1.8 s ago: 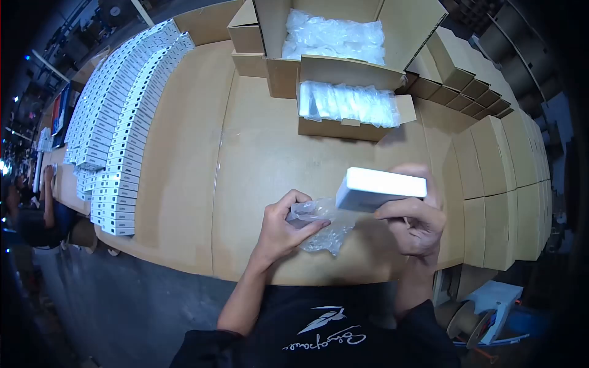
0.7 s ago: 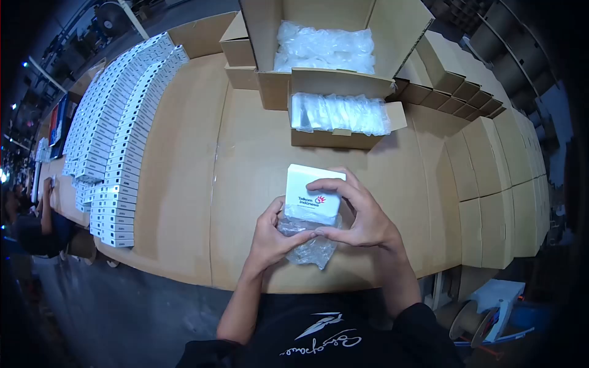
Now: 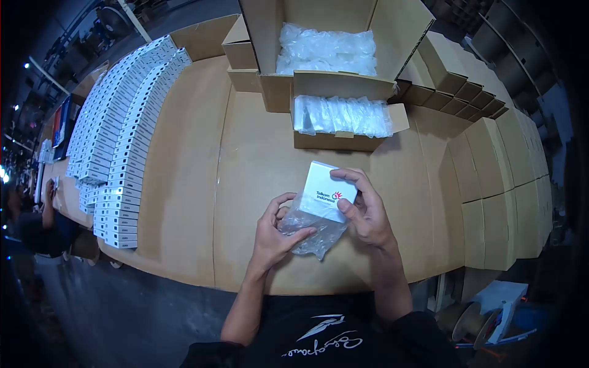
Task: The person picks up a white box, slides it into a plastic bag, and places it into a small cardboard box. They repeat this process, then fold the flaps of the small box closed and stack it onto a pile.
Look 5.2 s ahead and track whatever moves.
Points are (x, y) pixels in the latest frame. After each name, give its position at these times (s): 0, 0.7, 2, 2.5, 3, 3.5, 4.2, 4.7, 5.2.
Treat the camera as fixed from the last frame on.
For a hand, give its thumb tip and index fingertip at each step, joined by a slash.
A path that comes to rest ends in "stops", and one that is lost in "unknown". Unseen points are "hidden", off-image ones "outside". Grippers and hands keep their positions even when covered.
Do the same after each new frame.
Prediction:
white box with logo: (329, 193) (306, 197) (311, 216) (310, 213) (308, 218) (310, 219) (309, 105) (308, 114) (301, 117)
clear plastic bag: (313, 230) (304, 230) (309, 214) (311, 212) (306, 216) (309, 220) (309, 103) (308, 110) (302, 116)
left hand: (314, 233)/(296, 197) (300, 214)/(294, 197) (277, 206)/(275, 196) (288, 201)/(298, 202) (282, 200)/(290, 188) (308, 223)/(309, 211) (317, 146)/(289, 98) (310, 135)/(289, 100) (321, 140)/(295, 100)
right hand: (337, 203)/(334, 176) (329, 220)/(331, 197) (317, 223)/(324, 198) (347, 204)/(344, 200) (319, 227)/(318, 211) (328, 228)/(325, 216) (316, 121)/(322, 104) (298, 123)/(305, 108) (345, 153)/(353, 128)

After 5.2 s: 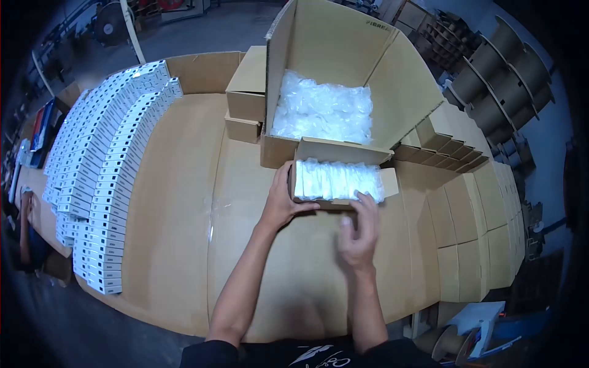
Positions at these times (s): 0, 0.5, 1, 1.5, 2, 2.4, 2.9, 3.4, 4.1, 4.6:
small brown cardboard box: (339, 184) (340, 194) (343, 252) (343, 253) (344, 257) (344, 257) (349, 258) (346, 257) (348, 244) (349, 246)
left hand: (318, 204)/(296, 162) (322, 213)/(301, 166) (333, 272)/(305, 226) (335, 268)/(305, 225) (323, 271)/(308, 259) (319, 272)/(320, 267) (324, 278)/(327, 267) (322, 279)/(328, 267) (326, 267)/(337, 258) (333, 267)/(333, 266)
right hand: (343, 221)/(353, 199) (362, 218)/(372, 187) (351, 274)/(378, 242) (350, 264)/(373, 240) (353, 274)/(366, 259) (344, 282)/(349, 278) (379, 269)/(386, 265) (376, 274)/(381, 269) (344, 266)/(349, 259) (350, 266)/(353, 267)

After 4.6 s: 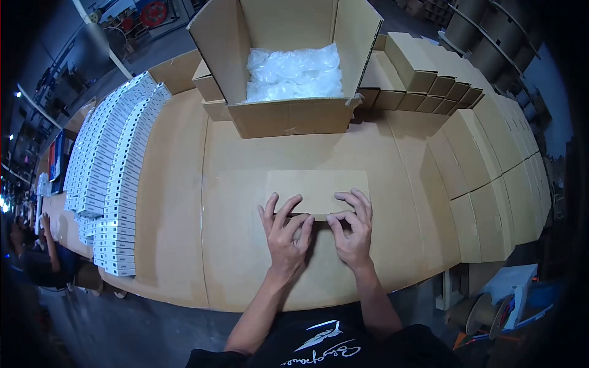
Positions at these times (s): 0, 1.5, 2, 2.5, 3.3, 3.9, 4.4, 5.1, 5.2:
small brown cardboard box: (318, 194) (320, 189) (385, 225) (513, 215) stops
small brown cardboard box: (411, 63) (411, 63) (411, 63) (411, 63) (411, 63) (411, 63) (409, 57) (429, 137) (394, 185)
left hand: (309, 220)/(309, 219) (310, 210)/(292, 187) (338, 235)/(335, 205) (499, 196)/(508, 166) (495, 196)/(500, 169) (464, 143)/(463, 116) (402, 51)/(393, 61) (407, 143)/(405, 117) (366, 186)/(369, 160)
right hand: (329, 218)/(333, 220) (331, 212)/(354, 185) (396, 259)/(430, 231) (513, 248)/(528, 255) (513, 247)/(520, 252) (480, 188)/(486, 183) (412, 75)/(429, 67) (451, 160)/(478, 128) (422, 196)/(445, 150)

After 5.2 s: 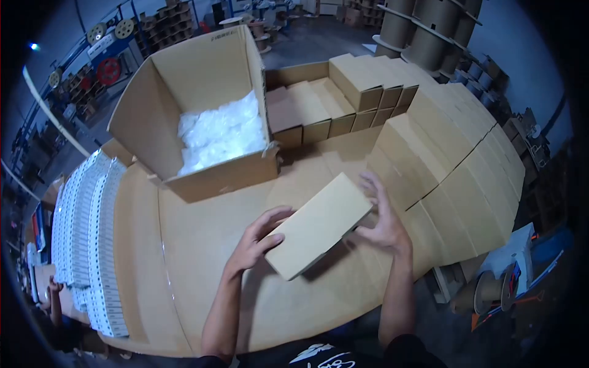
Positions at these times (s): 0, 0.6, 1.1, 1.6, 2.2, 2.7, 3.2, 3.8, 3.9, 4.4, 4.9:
small brown cardboard box: (318, 226) (247, 272) (249, 272) (244, 233) (233, 193) (227, 194) stops
white box with logo: hidden hidden hidden hidden hidden hidden (84, 166) (90, 163) (91, 162) (95, 203) (170, 156)
left hand: (284, 237)/(287, 209) (230, 298)/(189, 256) (232, 293)/(191, 262) (186, 245)/(192, 224) (185, 205)/(189, 195) (135, 233)/(125, 223) (108, 212)/(97, 199) (110, 211)/(97, 199) (111, 211)/(97, 199) (108, 209)/(95, 198) (142, 160)/(141, 156)
right hand: (353, 228)/(368, 175) (282, 261)/(283, 246) (276, 268)/(296, 239) (297, 219)/(289, 199) (279, 175)/(289, 161) (175, 218)/(164, 200) (104, 200)/(97, 192) (99, 173)/(93, 167) (99, 174)/(94, 166) (113, 210)/(112, 197) (199, 167)/(212, 133)

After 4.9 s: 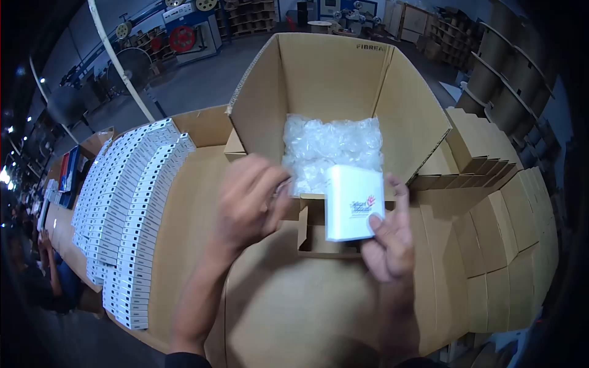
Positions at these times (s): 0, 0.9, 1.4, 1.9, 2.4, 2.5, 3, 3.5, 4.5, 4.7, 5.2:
white box with logo: (354, 203) (386, 117) (388, 218) (356, 337) (353, 347) (356, 340) (355, 316) (352, 318) (331, 328) (336, 329) (335, 338)
clear plastic bag: hidden (333, 109) (335, 216) (328, 322) (322, 341) (314, 327) (324, 316) (322, 318) (317, 324) (319, 322) (326, 325)
left hand: (282, 181)/(282, 173) (317, 98)/(314, 101) (291, 195)/(301, 201) (322, 319)/(315, 315) (315, 319)/(316, 318) (257, 301)/(265, 294) (314, 313)/(318, 310) (300, 307)/(307, 314) (325, 330)/(316, 311) (324, 327)/(313, 306) (332, 329)/(321, 307)
right hand: (369, 220)/(384, 179) (358, 123)/(369, 112) (364, 207)/(360, 205) (340, 331)/(343, 321) (339, 339)/(341, 336) (344, 332)/(343, 331) (343, 314)/(343, 313) (333, 323)/(342, 320) (331, 329)/(333, 323) (340, 327)/(338, 323) (358, 322)/(328, 302)

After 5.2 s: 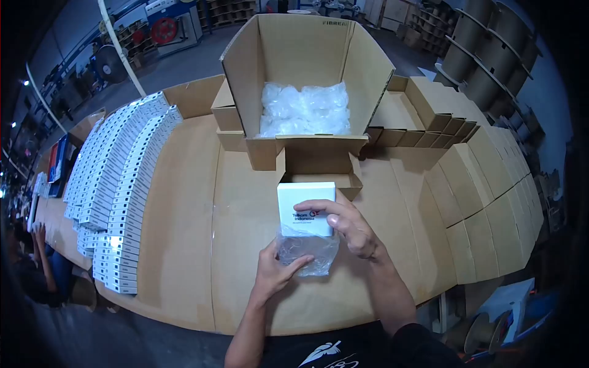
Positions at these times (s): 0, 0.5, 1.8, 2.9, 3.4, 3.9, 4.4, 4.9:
white box with logo: (307, 211) (301, 224) (304, 246) (306, 247) (304, 252) (329, 174) (346, 164) (352, 169)
clear plastic bag: (306, 253) (302, 254) (303, 246) (304, 245) (303, 254) (328, 169) (344, 160) (351, 167)
left hand: (312, 255)/(300, 235) (307, 254)/(298, 236) (271, 239)/(284, 221) (280, 235)/(293, 237) (297, 253)/(294, 240) (297, 215)/(290, 190) (305, 208)/(289, 181) (304, 210)/(287, 183)
right hand: (332, 220)/(302, 205) (319, 224)/(322, 201) (322, 244)/(319, 229) (317, 261)/(313, 247) (317, 250)/(316, 237) (340, 193)/(350, 194) (350, 180)/(351, 171) (354, 175)/(360, 173)

